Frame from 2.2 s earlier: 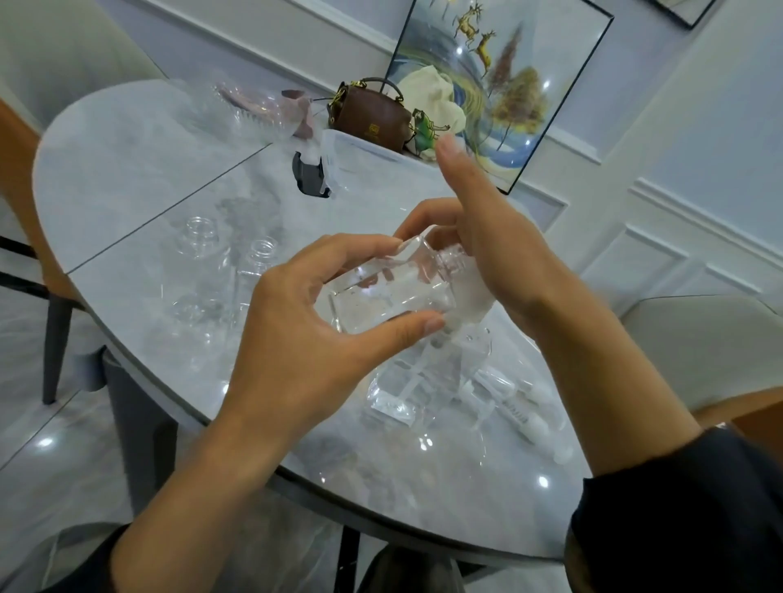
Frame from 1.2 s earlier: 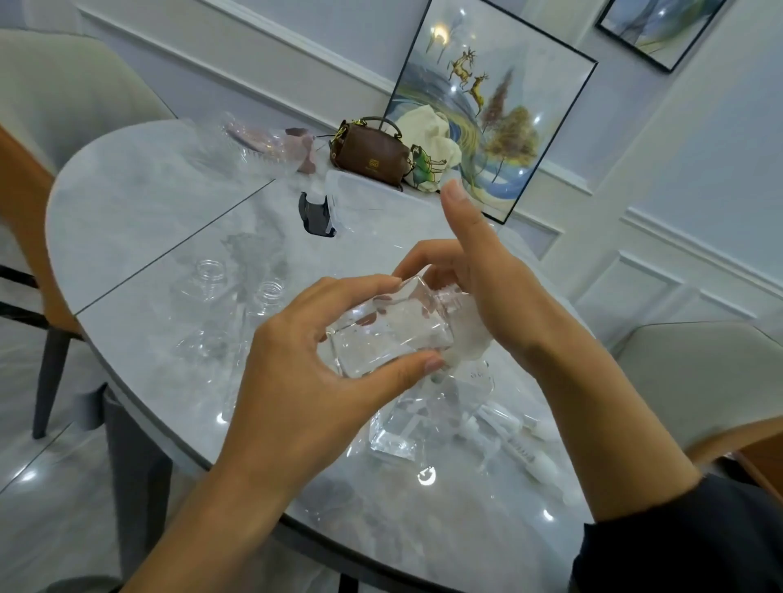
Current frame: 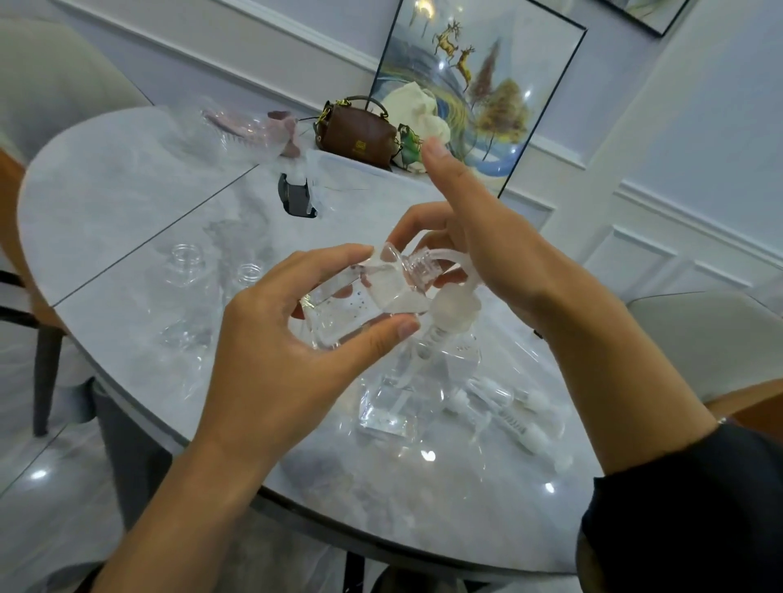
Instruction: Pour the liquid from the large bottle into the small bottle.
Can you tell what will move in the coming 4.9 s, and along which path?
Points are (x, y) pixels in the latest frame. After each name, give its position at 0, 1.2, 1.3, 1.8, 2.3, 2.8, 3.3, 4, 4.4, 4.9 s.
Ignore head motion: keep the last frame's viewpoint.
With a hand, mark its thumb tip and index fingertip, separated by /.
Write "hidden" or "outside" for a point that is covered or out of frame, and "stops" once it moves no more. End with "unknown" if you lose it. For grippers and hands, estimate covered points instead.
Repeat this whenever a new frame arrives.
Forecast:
small clear square bottle: (365, 297) (350, 303) (350, 306) (356, 295) (352, 305) (355, 295) (350, 307) (318, 293) (306, 284) (319, 289)
left hand: (412, 330)/(377, 249) (406, 330)/(371, 254) (406, 331)/(370, 255) (411, 320)/(370, 251) (411, 328)/(373, 257) (411, 318)/(371, 252) (409, 326)/(372, 257) (384, 309)/(335, 257) (375, 308)/(323, 253) (365, 311)/(318, 251)
right hand: (426, 144)/(388, 260) (391, 174)/(377, 261) (389, 181)/(376, 262) (415, 147)/(392, 249) (387, 184)/(382, 270) (408, 146)/(388, 252) (391, 180)/(378, 264) (410, 157)/(387, 257) (416, 155)/(388, 250) (458, 143)/(412, 214)

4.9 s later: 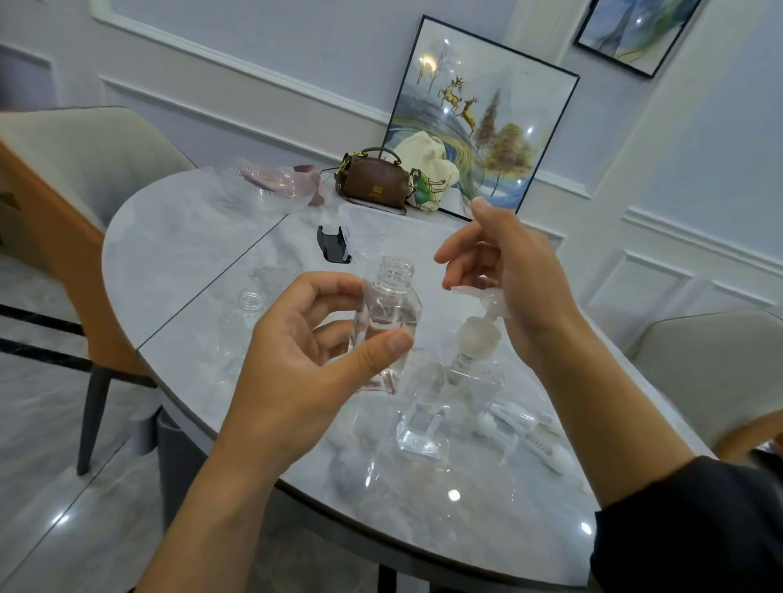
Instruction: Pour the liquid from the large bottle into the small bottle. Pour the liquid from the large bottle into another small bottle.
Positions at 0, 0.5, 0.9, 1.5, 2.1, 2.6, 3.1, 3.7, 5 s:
small clear square bottle: (385, 328) (366, 346) (222, 408) (178, 313) (194, 302) (196, 298) stops
wider clear plastic bottle: (245, 328) (245, 328) (245, 328) (245, 328) (245, 328) (245, 328) (253, 337) (385, 357) (460, 338)
left hand: (412, 343)/(366, 295) (386, 368)/(345, 304) (238, 417)/(217, 344) (196, 317)/(170, 274) (209, 301)/(193, 260) (227, 348)/(232, 265) (260, 356)/(245, 292) (396, 387)/(364, 309) (470, 376)/(451, 295)
right hand: (475, 203)/(440, 260) (523, 237)/(485, 260) (481, 289)/(465, 306) (483, 288)/(472, 312) (489, 291)/(478, 314) (488, 289)/(477, 309) (488, 289)/(477, 309) (497, 289)/(467, 314) (541, 285)/(449, 323)

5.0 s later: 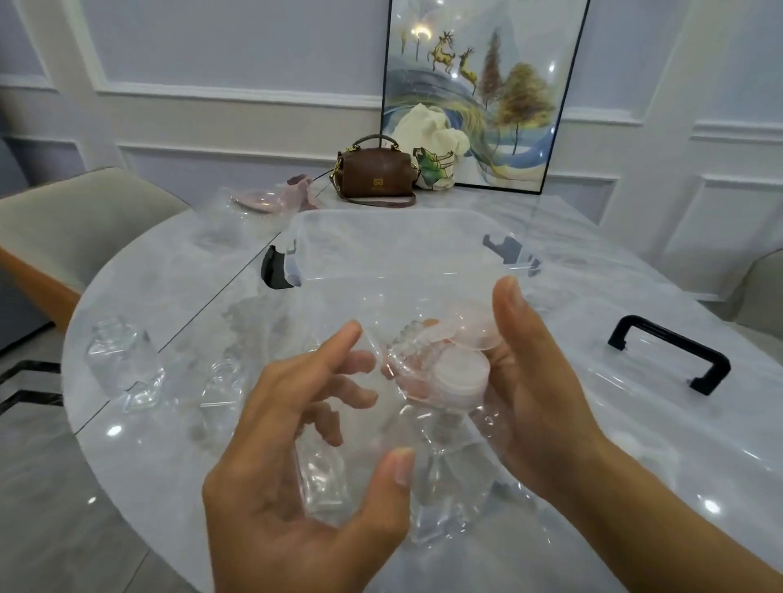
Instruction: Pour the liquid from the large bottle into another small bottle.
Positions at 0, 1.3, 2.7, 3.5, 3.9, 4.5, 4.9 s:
wider clear plastic bottle: (361, 410) (369, 403) (344, 402) (356, 399) (365, 403) (358, 409) (363, 417)
left hand: (409, 453)/(361, 330) (391, 433)/(344, 324) (362, 421)/(327, 343) (387, 429)/(339, 348) (392, 437)/(347, 357) (389, 429)/(343, 352) (404, 441)/(345, 367)
right hand: (493, 290)/(395, 359) (449, 315)/(384, 347) (448, 324)/(399, 342) (432, 312)/(397, 335) (446, 334)/(428, 357) (434, 326)/(407, 338) (444, 329)/(425, 359)

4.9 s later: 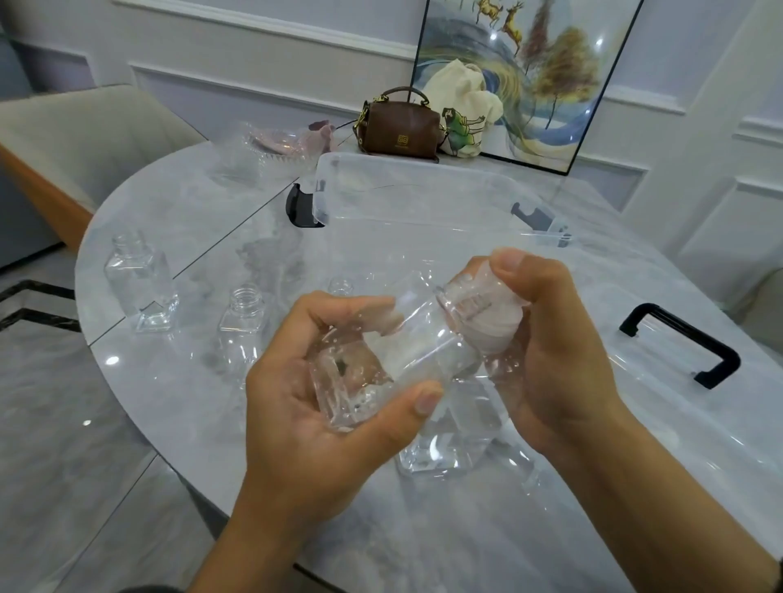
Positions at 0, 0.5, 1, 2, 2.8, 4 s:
wider clear plastic bottle: (394, 351) (390, 356) (391, 353) (398, 361) (404, 351) (397, 329)
left hand: (440, 375)/(379, 301) (422, 386)/(379, 315) (430, 367)/(379, 298) (447, 384)/(379, 304) (467, 396)/(410, 302) (433, 355)/(387, 272)
right hand: (487, 273)/(459, 304) (481, 279)/(479, 324) (520, 252)/(437, 249) (572, 234)/(435, 297) (508, 231)/(445, 290) (511, 249)/(427, 283)

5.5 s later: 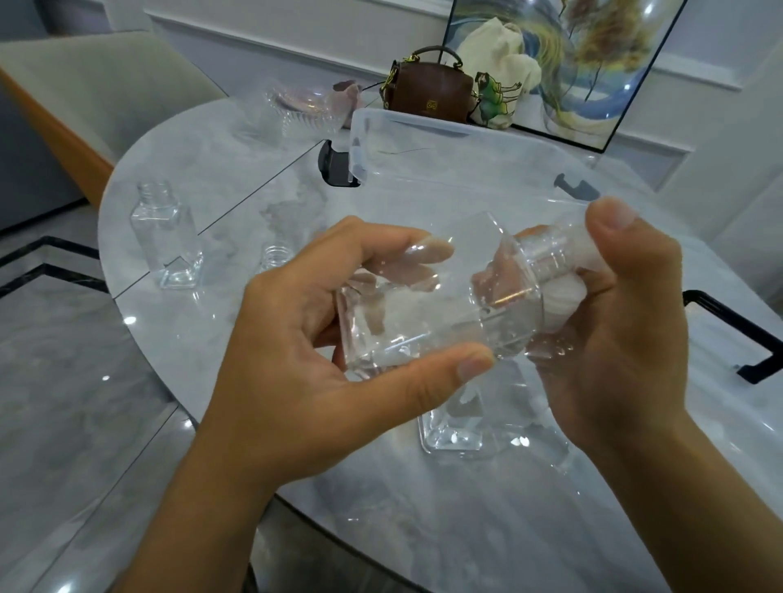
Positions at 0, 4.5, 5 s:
right hand: (597, 224)/(499, 245) (668, 193)/(498, 291) (667, 211)/(501, 280)

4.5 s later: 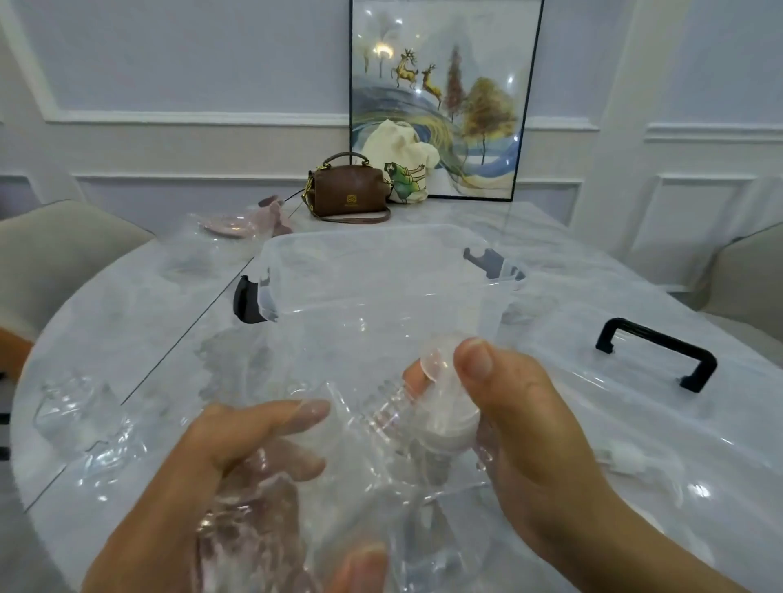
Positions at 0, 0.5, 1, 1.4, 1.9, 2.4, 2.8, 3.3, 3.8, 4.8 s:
wider clear plastic bottle: hidden hidden (332, 473) (369, 424) (348, 458) (346, 447) (355, 451) (358, 439) (377, 437) (378, 436)
right hand: (481, 345)/(414, 407) (485, 362)/(404, 408) (436, 377)/(405, 415) (475, 336)/(398, 381) (441, 406)/(414, 387) (433, 381)/(388, 382) (442, 410)/(416, 395) (475, 343)/(415, 415) (464, 361)/(460, 398) (470, 359)/(454, 393)

